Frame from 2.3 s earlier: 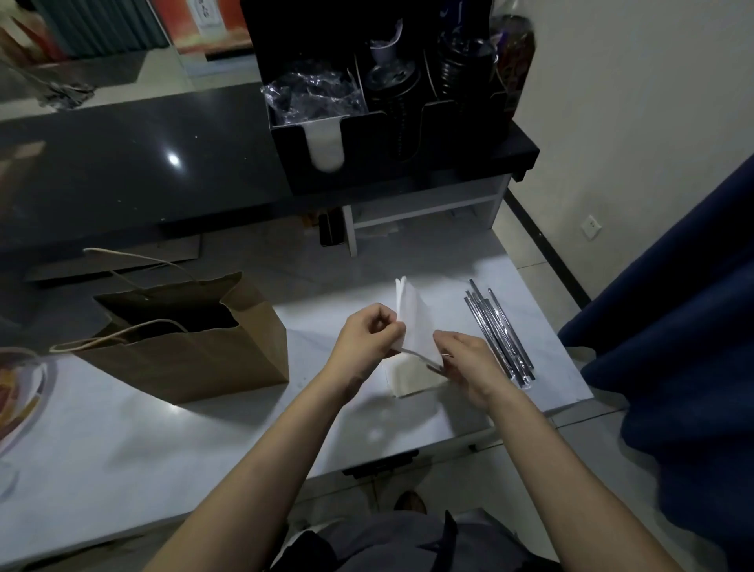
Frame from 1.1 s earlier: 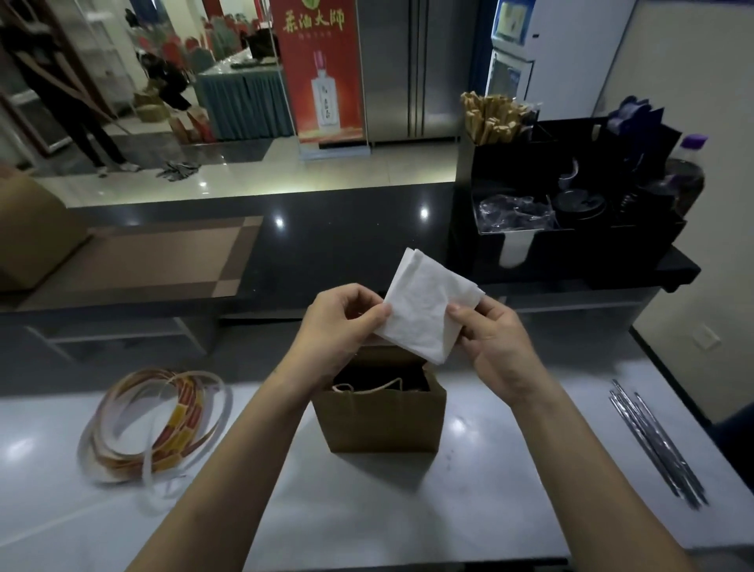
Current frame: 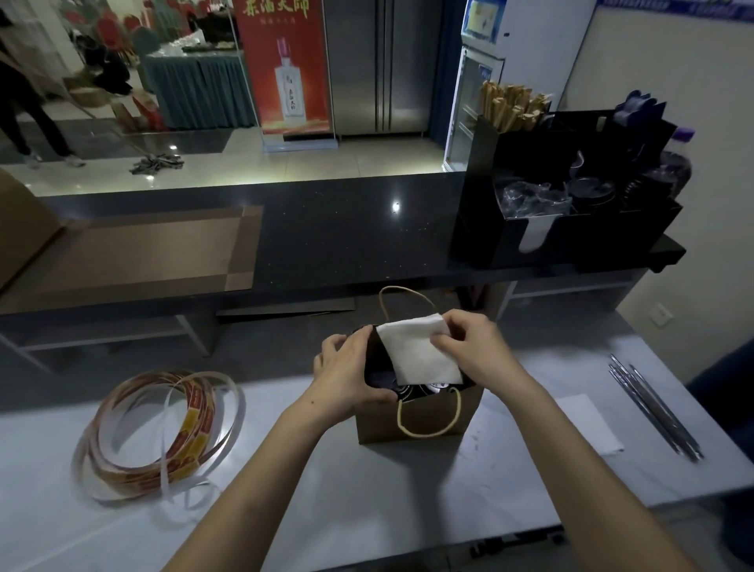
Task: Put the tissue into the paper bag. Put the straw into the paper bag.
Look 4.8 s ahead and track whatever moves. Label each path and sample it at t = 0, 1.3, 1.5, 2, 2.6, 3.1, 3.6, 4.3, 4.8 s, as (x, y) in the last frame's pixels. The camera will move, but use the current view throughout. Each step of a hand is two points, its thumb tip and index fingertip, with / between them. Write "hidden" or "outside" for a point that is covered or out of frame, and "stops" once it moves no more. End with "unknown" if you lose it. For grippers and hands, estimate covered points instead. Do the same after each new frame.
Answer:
white folded tissue: (418, 350) (410, 367) stops
left hand: (396, 393)/(371, 326) (402, 361)/(372, 319) (404, 319)/(393, 301) (567, 304)/(558, 287) (620, 397)/(612, 383) (600, 424)/(590, 420) (601, 425)/(591, 421) (602, 419)/(593, 416) (601, 420)/(592, 414)
right hand: (435, 334)/(434, 335) (443, 328)/(439, 320) (471, 313)/(467, 303) (594, 326)/(588, 320) (666, 394)/(658, 391) (664, 410)/(662, 410) (669, 409)/(661, 409) (674, 405)/(665, 406) (663, 399)/(663, 397)

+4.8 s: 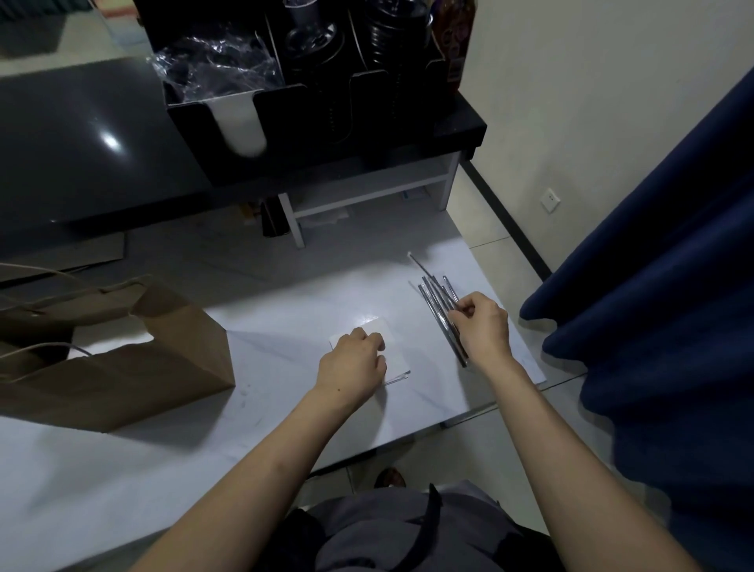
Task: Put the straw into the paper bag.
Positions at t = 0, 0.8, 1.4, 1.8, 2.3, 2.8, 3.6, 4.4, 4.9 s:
pair of wrapped black straws: (434, 283) (436, 297) (475, 289) (479, 301) (473, 299) (465, 268) (195, 226) outside (11, 298)
left hand: (377, 351)/(378, 343) (374, 355)/(375, 346) (375, 355)/(376, 347) (374, 355)/(376, 348) (375, 357)/(375, 350) (359, 327)/(361, 319) (103, 246)/(117, 235) outside (22, 385)/outside
right hand: (455, 313)/(456, 310) (461, 317)/(462, 330) (482, 303)/(474, 314) (490, 319)/(482, 313) (480, 318)/(476, 325) (477, 290)/(471, 285) (221, 250)/(201, 248) (20, 273)/outside (71, 316)/(50, 328)

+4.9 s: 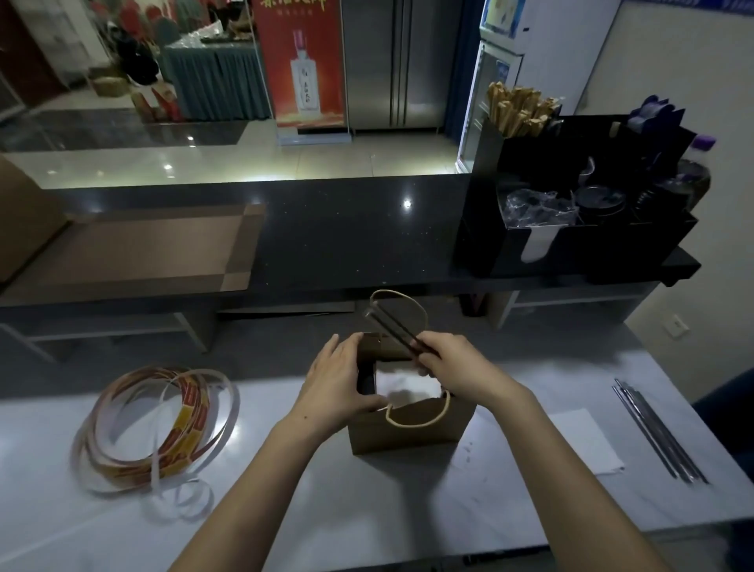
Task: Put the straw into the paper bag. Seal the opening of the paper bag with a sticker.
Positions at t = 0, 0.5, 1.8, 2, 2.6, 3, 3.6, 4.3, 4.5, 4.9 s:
pair of wrapped black straws: (404, 335) (405, 378) (400, 385) stops
roll of red and yellow stickers: (151, 427) (151, 427) (151, 427) (151, 427) (151, 427) (151, 427) (150, 423) (142, 425) (139, 426) (129, 428)
left hand: (389, 398)/(361, 330) (390, 396)/(360, 327) (346, 345)/(346, 326) (307, 331)/(308, 313) (136, 360)/(144, 345) (113, 410)/(120, 404) (163, 422)/(152, 403) (128, 423)/(134, 414) (127, 420)/(133, 411) (132, 406)/(137, 415)
right hand: (424, 354)/(412, 360) (426, 384)/(417, 384) (405, 326)/(393, 321) (369, 304)/(356, 302) (201, 327)/(190, 324) (181, 377)/(175, 377) (224, 414)/(234, 418) (188, 414)/(207, 402) (185, 407)/(200, 392) (171, 420)/(177, 414)

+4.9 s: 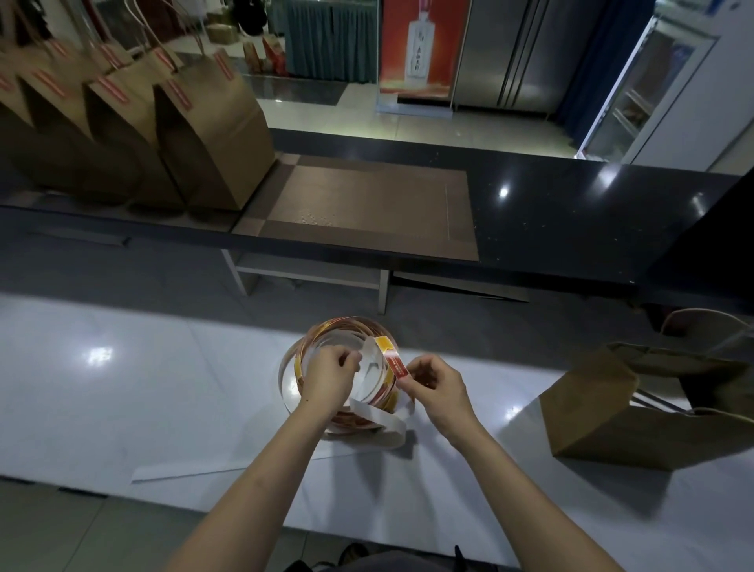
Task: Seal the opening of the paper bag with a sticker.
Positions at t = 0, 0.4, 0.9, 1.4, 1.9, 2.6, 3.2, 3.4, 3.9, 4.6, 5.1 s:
red and yellow sticker: hidden hidden (381, 353) (412, 355) (425, 370) (435, 372) (458, 366) (478, 364) (514, 349) (625, 354) (663, 318)
left hand: (355, 355)/(360, 365) (362, 344)/(378, 350) (365, 304)/(380, 314) (393, 309)/(399, 315) (412, 324)/(420, 330) (423, 340)/(428, 349) (400, 345)/(406, 353) (397, 349)/(404, 357) (414, 353)/(415, 361) (480, 352)/(481, 364) (637, 421)/(592, 337)
right hand: (399, 379)/(405, 374) (401, 404)/(406, 399) (418, 415)/(423, 406) (436, 344)/(434, 338) (424, 345)/(420, 327) (438, 360)/(442, 358) (478, 360)/(482, 363) (504, 360)/(506, 363) (543, 349)/(545, 353) (651, 380)/(653, 374) (658, 393)/(672, 349)

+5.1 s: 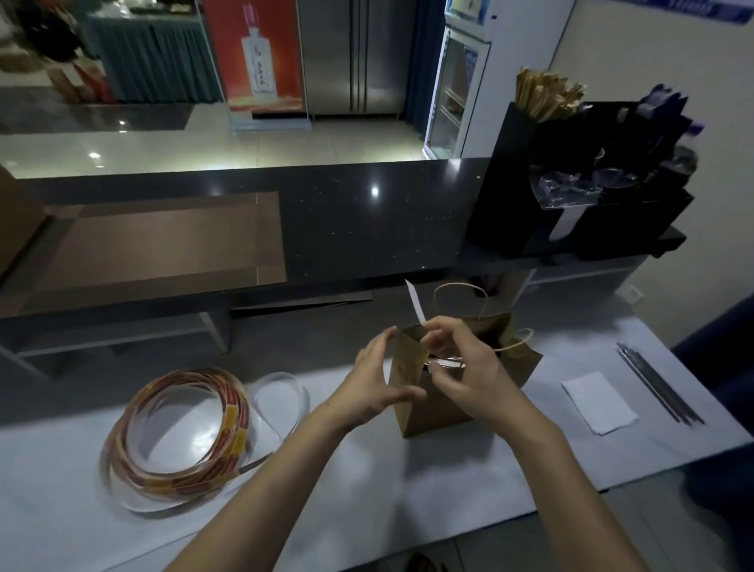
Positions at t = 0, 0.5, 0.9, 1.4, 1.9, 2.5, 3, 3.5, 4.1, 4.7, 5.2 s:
red and yellow sticker: (416, 303) (423, 287) (425, 286) (420, 297) (433, 316) (431, 350) (426, 344) (424, 342) (425, 359) hidden hidden
left hand: (428, 393)/(394, 327) (427, 368)/(413, 333) (420, 364)/(419, 346) (414, 362)/(416, 358) (412, 361)/(415, 358) (413, 357)/(414, 356) (411, 357)/(413, 355) (412, 357)/(414, 354) (415, 358)/(414, 358) (374, 368)/(372, 362) (301, 418)/(291, 407)
right hand: (428, 367)/(422, 328) (437, 363)/(427, 307) (435, 357)/(426, 302) (433, 355)/(424, 313) (436, 335)/(440, 315) (431, 349)/(434, 331) (426, 354)/(422, 324) (424, 356)/(425, 342) (421, 362)/(418, 351) (405, 344)/(403, 340) (347, 367)/(344, 368)

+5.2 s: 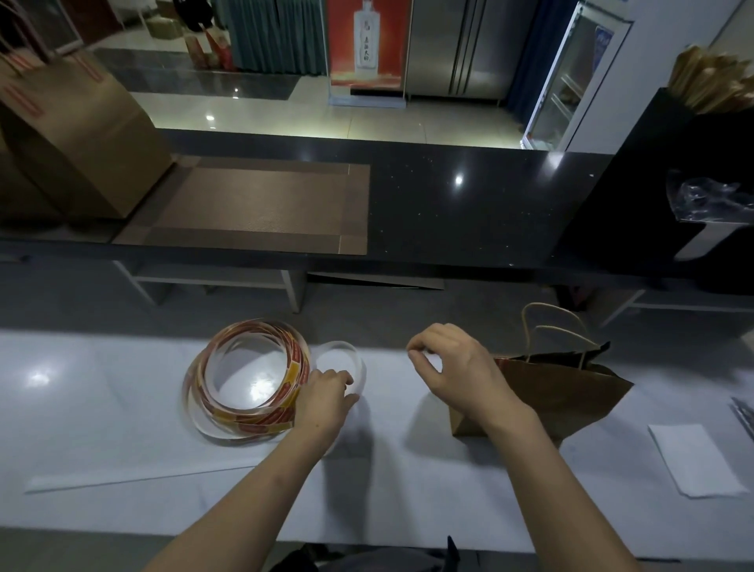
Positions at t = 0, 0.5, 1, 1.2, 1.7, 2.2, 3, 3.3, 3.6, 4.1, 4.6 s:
roll of red and yellow stickers: (250, 379) (249, 378) (239, 377) (235, 377) (231, 383) (225, 383) (225, 379) (230, 378) (230, 378) (229, 376) (262, 383)
red and yellow sticker: hidden (356, 370) (343, 345) (336, 345) (312, 376) (316, 374) (316, 361) (326, 349) (354, 350) (382, 332) (501, 306)
left hand: (355, 390)/(348, 378) (345, 376)/(348, 366) (331, 357)/(340, 337) (322, 355)/(330, 340) (298, 330)/(313, 355) (303, 340)/(313, 359) (298, 334)/(304, 353) (282, 334)/(291, 354) (282, 341)/(290, 363) (315, 342)/(322, 358) (446, 331)/(455, 346)
right hand: (414, 352)/(410, 352) (386, 367)/(382, 370) (354, 333)/(354, 324) (345, 329)/(349, 320) (311, 355)/(311, 346) (313, 359)/(311, 351) (327, 351)/(326, 350) (350, 345)/(350, 346) (382, 341)/(383, 343) (409, 343)/(407, 343) (531, 342)/(532, 330)

